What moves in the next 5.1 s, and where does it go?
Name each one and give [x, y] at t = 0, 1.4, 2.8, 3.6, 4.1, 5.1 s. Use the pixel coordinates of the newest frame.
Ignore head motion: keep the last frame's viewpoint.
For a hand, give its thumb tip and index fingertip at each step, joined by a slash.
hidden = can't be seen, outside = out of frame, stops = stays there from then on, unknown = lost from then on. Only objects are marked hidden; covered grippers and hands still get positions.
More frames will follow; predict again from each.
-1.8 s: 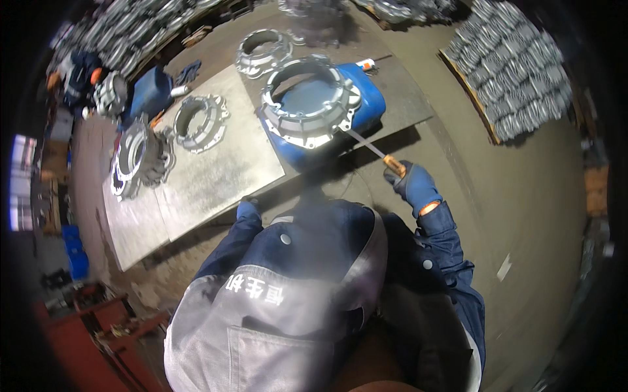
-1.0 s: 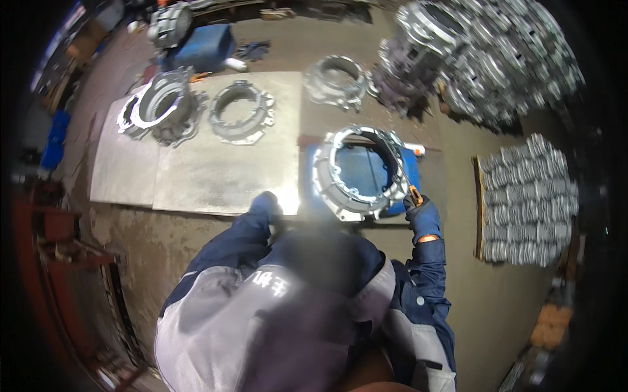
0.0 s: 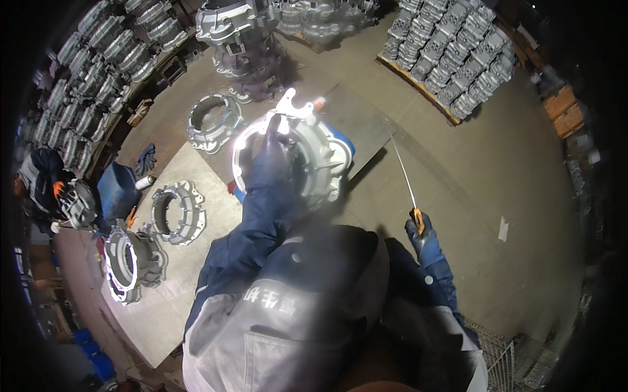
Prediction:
ring-shaped aluminum housing: [294, 159] [282, 155] stops
metal file with orange handle: [409, 188] [339, 164] [349, 200] [352, 167] [355, 164] [357, 152]
left hand: [273, 118]/[285, 122] [272, 125]/[261, 103] [266, 110]/[259, 102] [266, 112]/[265, 104] [268, 112]/[268, 103] [274, 112]/[270, 102]
right hand: [408, 223]/[412, 216] [334, 171]/[338, 170] [363, 231]/[362, 219] [360, 200]/[358, 192] [364, 190]/[361, 185] [364, 178]/[364, 170]

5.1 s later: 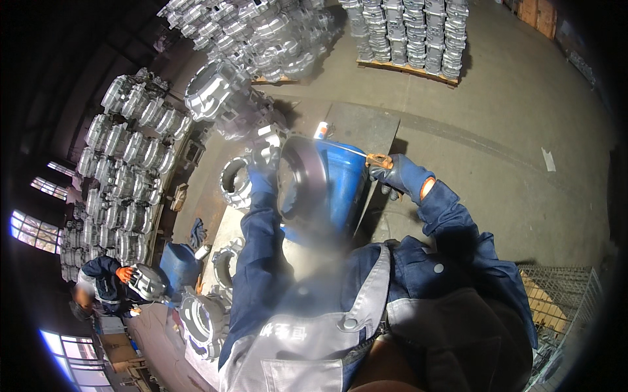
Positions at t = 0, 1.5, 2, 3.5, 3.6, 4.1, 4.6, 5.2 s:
metal file with orange handle: [351, 152] [346, 145] [348, 154] [355, 164] [351, 167] [354, 174] [362, 203] [360, 225]
right hand: [365, 170]/[367, 165] [358, 154]/[359, 156] [360, 162]/[361, 162] [364, 174]/[365, 174] [363, 178]/[365, 176] [365, 195]/[371, 185] [375, 214]/[379, 215] [398, 237]/[389, 231]

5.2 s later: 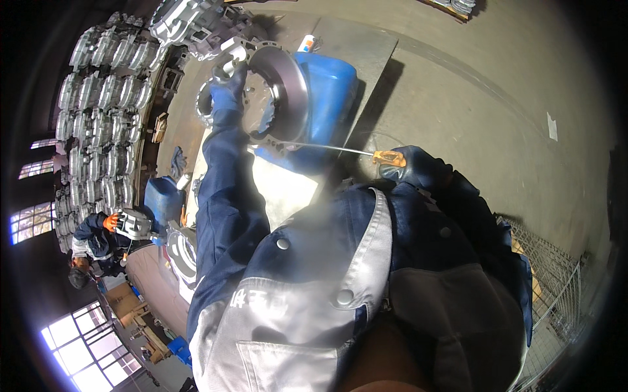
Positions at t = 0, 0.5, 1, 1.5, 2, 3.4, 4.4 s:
metal file with orange handle: [343, 149] [341, 150] [333, 119] [325, 114] [330, 78] [325, 75] [341, 64]
left hand: [244, 64]/[231, 60] [245, 63]/[232, 58] [227, 65]/[233, 60] [227, 65]/[232, 59] [231, 68]/[234, 64] [243, 65]/[238, 61] [258, 65]/[248, 61]
right hand: [387, 168]/[377, 159] [387, 176]/[381, 167] [365, 147]/[360, 135] [366, 144]/[365, 133] [359, 115]/[359, 105] [351, 95]/[353, 93] [358, 85]/[365, 84]

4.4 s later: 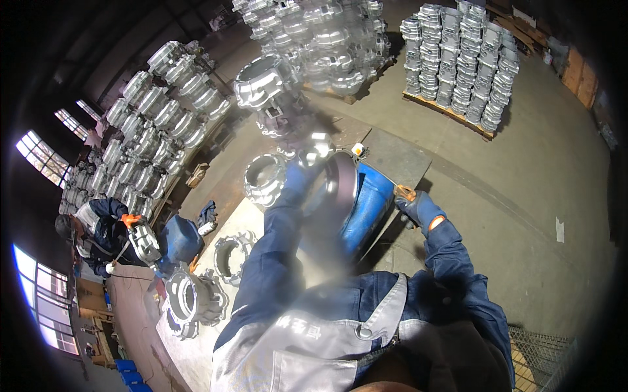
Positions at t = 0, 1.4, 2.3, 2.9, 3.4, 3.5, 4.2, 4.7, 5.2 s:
metal file with orange handle: [388, 179] [388, 179] [388, 195] [387, 197] [388, 197] [387, 196] [384, 221] [379, 227] [403, 200]
left hand: [322, 161]/[314, 154] [318, 160]/[312, 152] [315, 160]/[309, 152] [316, 160]/[311, 154] [315, 161]/[308, 155] [315, 161]/[308, 153] [314, 163]/[305, 153] [307, 162]/[307, 156] [317, 167]/[311, 157]
right hand: [398, 199]/[402, 199] [396, 197]/[399, 195] [394, 206]/[394, 208] [392, 214]/[393, 213] [391, 211]/[393, 212] [390, 211]/[392, 208] [394, 232]/[394, 233] [414, 244]/[410, 243] [410, 213]/[414, 214]

